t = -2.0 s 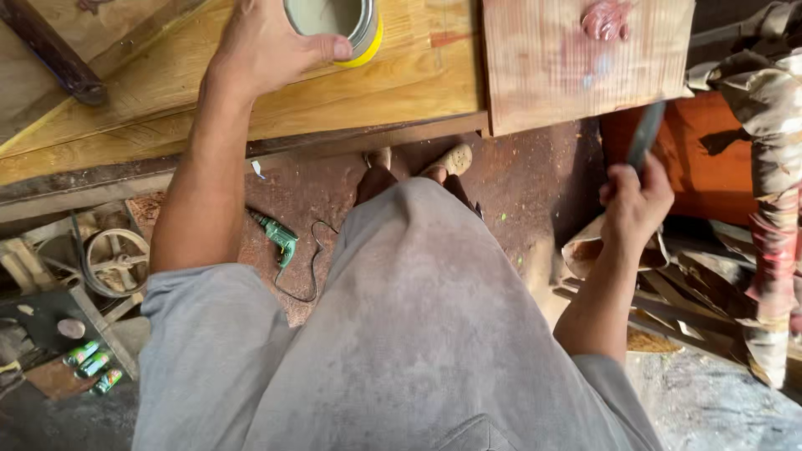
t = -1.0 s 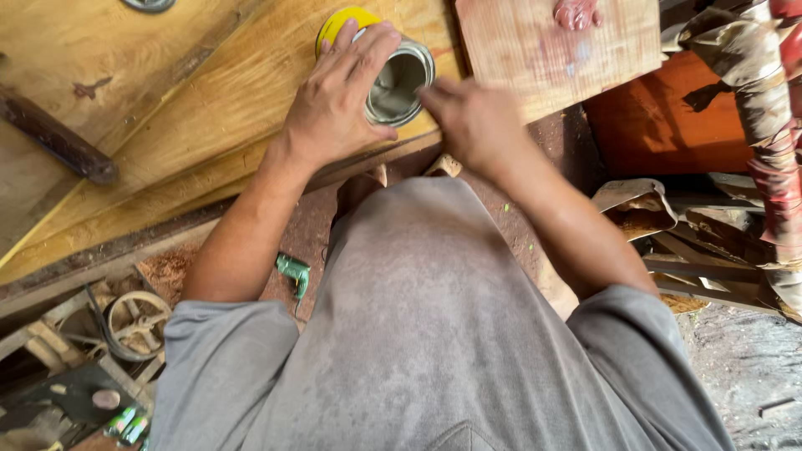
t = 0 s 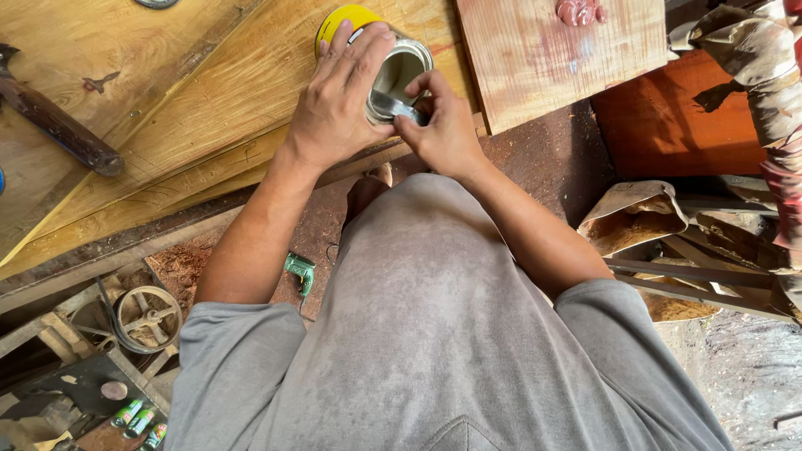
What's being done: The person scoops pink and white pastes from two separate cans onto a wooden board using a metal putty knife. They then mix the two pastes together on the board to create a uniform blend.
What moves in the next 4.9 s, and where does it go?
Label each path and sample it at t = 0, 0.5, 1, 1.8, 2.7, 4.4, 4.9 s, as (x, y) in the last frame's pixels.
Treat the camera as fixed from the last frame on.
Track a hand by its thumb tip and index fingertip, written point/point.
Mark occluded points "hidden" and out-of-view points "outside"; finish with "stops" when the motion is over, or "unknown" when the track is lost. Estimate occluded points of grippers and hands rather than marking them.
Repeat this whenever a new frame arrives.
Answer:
yellow and black paste can: (380, 69) (361, 42) outside stops
round metal can lid: (155, 3) (155, 3) outside outside outside hidden hidden
metal putty knife: (406, 111) (419, 72) (401, 57) (435, 46) (434, 64) (564, 57) (565, 55)
left hand: (406, 127)/(386, 36) (376, 108)/outside outside outside outside outside (471, 80)/outside
right hand: (400, 116)/(411, 94) (417, 92)/(430, 80) (411, 75)/(409, 72) (443, 71)/(438, 59) (450, 65)/(429, 80) (579, 86)/(571, 64) (577, 80)/(565, 51)

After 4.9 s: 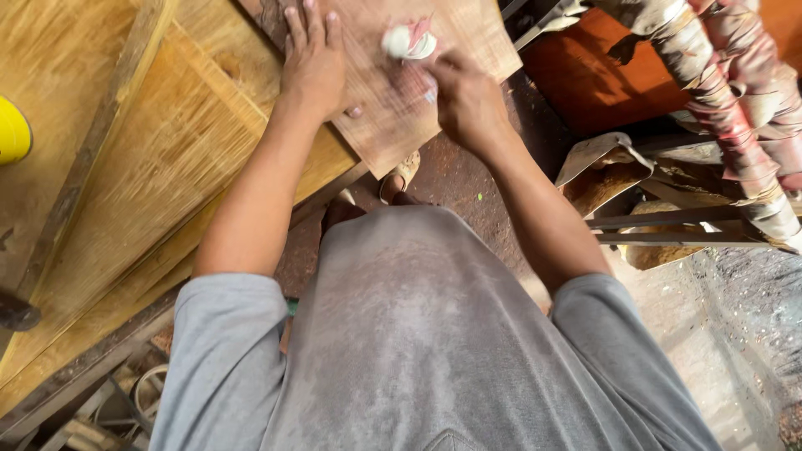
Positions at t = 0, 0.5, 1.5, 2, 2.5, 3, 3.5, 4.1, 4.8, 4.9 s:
metal putty knife: (432, 65) (426, 72) (423, 71) (403, 70) (417, 38) (414, 58) (413, 51) (426, 49) (418, 57) (405, 62)
left hand: (362, 111)/(326, 10) (353, 99)/outside (343, 111)/(313, 8) (341, 104)/(312, 2) (340, 104)/(314, 9) (331, 81)/outside (337, 91)/outside (346, 107)/(318, 11) (348, 107)/(320, 6) (347, 101)/(316, 0)
right hand: (453, 85)/(431, 61) (443, 81)/(422, 68) (450, 86)/(414, 71) (436, 93)/(400, 68) (442, 57)/(408, 37) (440, 84)/(416, 67) (435, 89)/(409, 61) (452, 72)/(429, 55) (444, 80)/(424, 63) (441, 94)/(418, 76)

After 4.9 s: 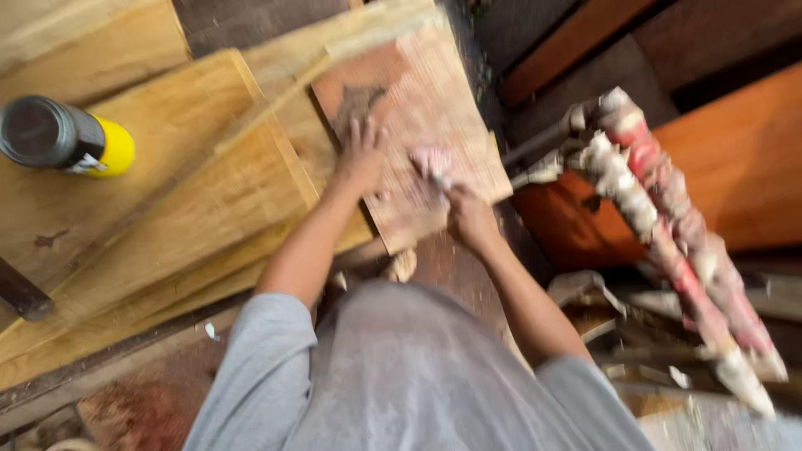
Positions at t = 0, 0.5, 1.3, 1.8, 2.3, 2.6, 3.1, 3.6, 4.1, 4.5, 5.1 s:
metal putty knife: (442, 183) (463, 182) (453, 189) (464, 183) (435, 176) (450, 180) (451, 160) (416, 180) (441, 166) (432, 178) (441, 177)
left hand: (391, 200)/(389, 133) (387, 197)/(385, 129) (395, 206)/(393, 137) (395, 210)/(393, 143) (392, 211)/(386, 143) (383, 203)/(379, 136) (376, 199)/(372, 140) (375, 203)/(375, 135) (376, 203)/(375, 133) (374, 203)/(372, 135) (372, 208)/(372, 138)
right hand: (465, 209)/(450, 194) (471, 193)/(460, 177) (472, 209)/(458, 191) (470, 203)/(457, 191) (448, 201)/(436, 186) (464, 207)/(448, 184) (455, 189)/(450, 180) (447, 201)/(425, 182) (453, 186)/(439, 172) (448, 201)/(433, 183) (456, 195)/(437, 173)

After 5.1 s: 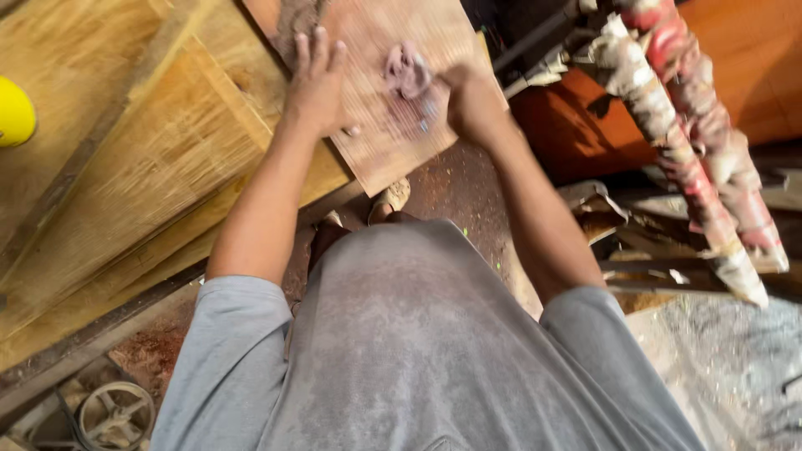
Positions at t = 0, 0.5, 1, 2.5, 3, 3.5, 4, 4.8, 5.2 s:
metal putty knife: (435, 78) (414, 105) (411, 79) (442, 88) (466, 152) (439, 94) (420, 128) (409, 93) (425, 87)
right hand: (457, 99)/(430, 72) (445, 110)/(415, 93) (441, 104)/(410, 79) (454, 109)/(437, 96) (491, 171)/(485, 148) (475, 120)/(455, 97) (446, 145)/(433, 125) (454, 106)/(440, 94) (442, 101)/(418, 84)

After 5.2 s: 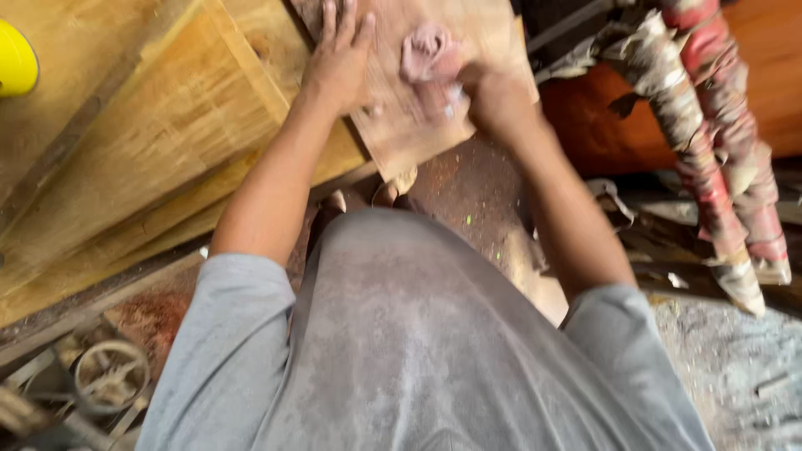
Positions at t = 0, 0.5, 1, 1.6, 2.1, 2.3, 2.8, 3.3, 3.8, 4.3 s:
metal putty knife: (459, 75) (451, 30) (455, 55) (449, 68) (446, 46) (458, 67) (413, 78) (476, 16) (447, 74) (431, 56)
left hand: (378, 108)/(366, 13) (371, 113)/(359, 14) (369, 117)/(360, 15) (370, 114)/(358, 10) (368, 107)/(356, 2) (367, 111)/(355, 10) (366, 110)/(356, 5) (367, 117)/(357, 22) (362, 110)/(351, 9) (360, 114)/(349, 10)
right hand: (475, 91)/(452, 70) (484, 66)/(457, 49) (470, 81)/(452, 69) (486, 69)/(470, 59) (466, 70)/(457, 64) (489, 79)/(469, 57) (463, 91)/(429, 75) (499, 55)/(484, 50) (470, 87)/(441, 65) (472, 73)/(452, 61)

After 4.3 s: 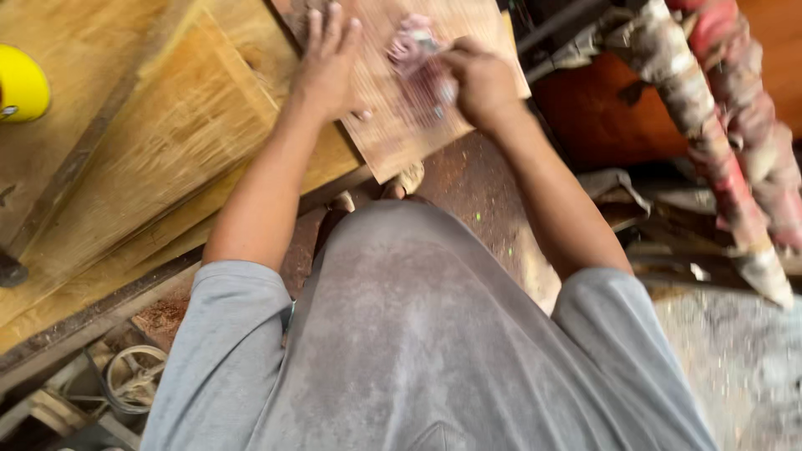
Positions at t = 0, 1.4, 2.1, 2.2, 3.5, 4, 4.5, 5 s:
metal putty knife: (432, 56) (480, 23) (425, 54) (449, 67) (438, 65) (485, 68) (491, 123) (507, 135)
left hand: (366, 117)/(351, 17) (373, 114)/(343, 14) (372, 109)/(344, 3) (368, 113)/(342, 8) (364, 119)/(334, 15) (366, 116)/(335, 14) (379, 111)/(353, 30) (376, 110)/(352, 31)
right hand: (474, 70)/(454, 60) (493, 61)/(475, 54) (464, 63)/(448, 52) (462, 71)/(446, 57) (464, 102)/(449, 77) (511, 100)/(492, 77) (482, 146)/(498, 126) (501, 158)/(500, 149)

